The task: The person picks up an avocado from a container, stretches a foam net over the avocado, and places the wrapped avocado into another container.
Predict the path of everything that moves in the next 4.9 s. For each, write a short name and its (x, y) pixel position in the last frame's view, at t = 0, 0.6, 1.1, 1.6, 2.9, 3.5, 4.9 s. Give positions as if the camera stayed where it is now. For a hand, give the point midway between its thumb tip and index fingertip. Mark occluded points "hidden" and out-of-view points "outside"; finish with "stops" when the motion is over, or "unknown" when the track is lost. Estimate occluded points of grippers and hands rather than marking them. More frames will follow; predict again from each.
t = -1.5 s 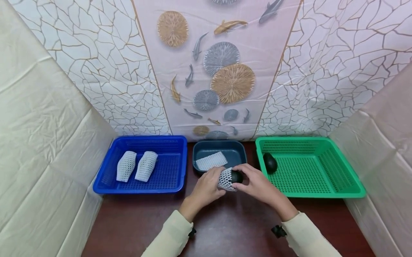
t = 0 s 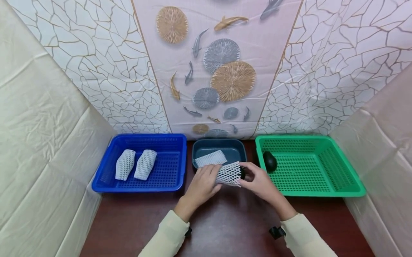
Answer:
dark green avocado: (236, 173) (232, 175) (230, 175) (223, 172) (173, 151) (168, 158) hidden
white foam net sleeve: (229, 174) (230, 175) (229, 175) (223, 171) (174, 149) (168, 158) (161, 155)
left hand: (226, 173) (229, 174) (229, 174) (224, 171) (177, 146) (173, 153) (162, 157)
right hand: (241, 171) (240, 172) (236, 174) (236, 169) (193, 182) (184, 189) (186, 191)

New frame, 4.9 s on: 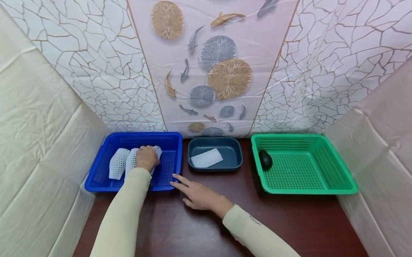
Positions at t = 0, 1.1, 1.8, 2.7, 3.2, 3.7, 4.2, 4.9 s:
white foam net sleeve: (156, 153) (158, 154) hidden (151, 162) stops
left hand: (157, 155) (160, 153) (168, 144) (193, 150) (211, 159) (215, 166) (211, 168) (207, 168)
right hand: (181, 190) (181, 191) (197, 184) (229, 164) (250, 154) (263, 149) (268, 149) (270, 151)

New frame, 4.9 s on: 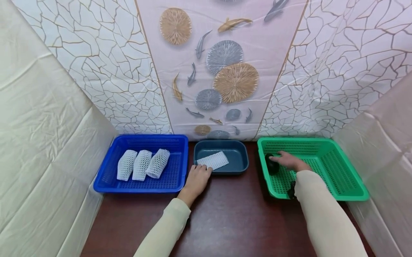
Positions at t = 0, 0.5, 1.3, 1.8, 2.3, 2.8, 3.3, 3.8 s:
dark green avocado: (272, 163) (272, 163) (276, 155) (280, 153) (276, 152) (263, 158) (247, 170) (236, 186)
right hand: (277, 154) (275, 159) (278, 152) (280, 151) (275, 151) (262, 157) (247, 169) (237, 185)

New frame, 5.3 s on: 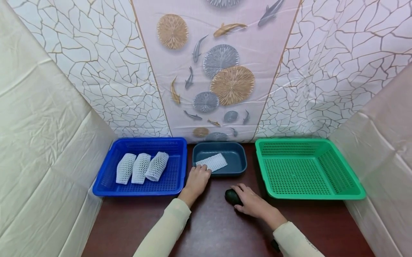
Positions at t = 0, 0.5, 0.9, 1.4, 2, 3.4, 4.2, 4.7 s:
white foam net sleeve: (212, 163) (212, 163) (212, 163) (212, 163) (212, 163) (220, 163) (224, 157) (226, 164)
left hand: (212, 171) (212, 172) (212, 172) (212, 172) (217, 163) (217, 160) (223, 155) (226, 159)
right hand: (236, 195) (237, 193) (237, 193) (237, 192) (236, 188) (234, 163) (239, 152) (240, 155)

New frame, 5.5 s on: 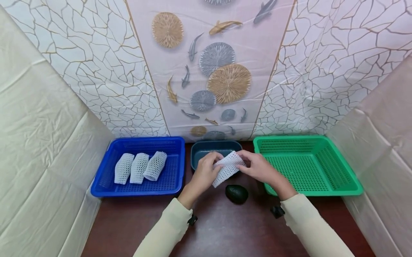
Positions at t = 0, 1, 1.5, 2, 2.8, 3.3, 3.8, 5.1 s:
white foam net sleeve: (227, 168) (229, 173) (225, 172) (225, 173) (232, 170) (226, 173) stops
left hand: (227, 161) (234, 161) (224, 155) (225, 156) (234, 165) (226, 160) (225, 164) (230, 175)
right hand: (238, 161) (240, 169) (240, 173) (240, 174) (238, 170) (239, 177) (239, 176) (240, 174)

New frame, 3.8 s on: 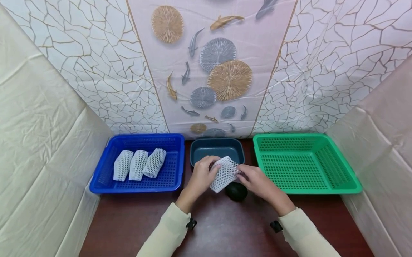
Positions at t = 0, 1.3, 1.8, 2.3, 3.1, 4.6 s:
dark green avocado: (236, 191) (236, 191) (236, 191) (236, 192) (238, 187) (240, 169)
left hand: (225, 162) (230, 173) (223, 172) (222, 175) (218, 173) (220, 171)
right hand: (239, 174) (240, 172) (239, 182) (240, 189) (241, 185) (246, 168)

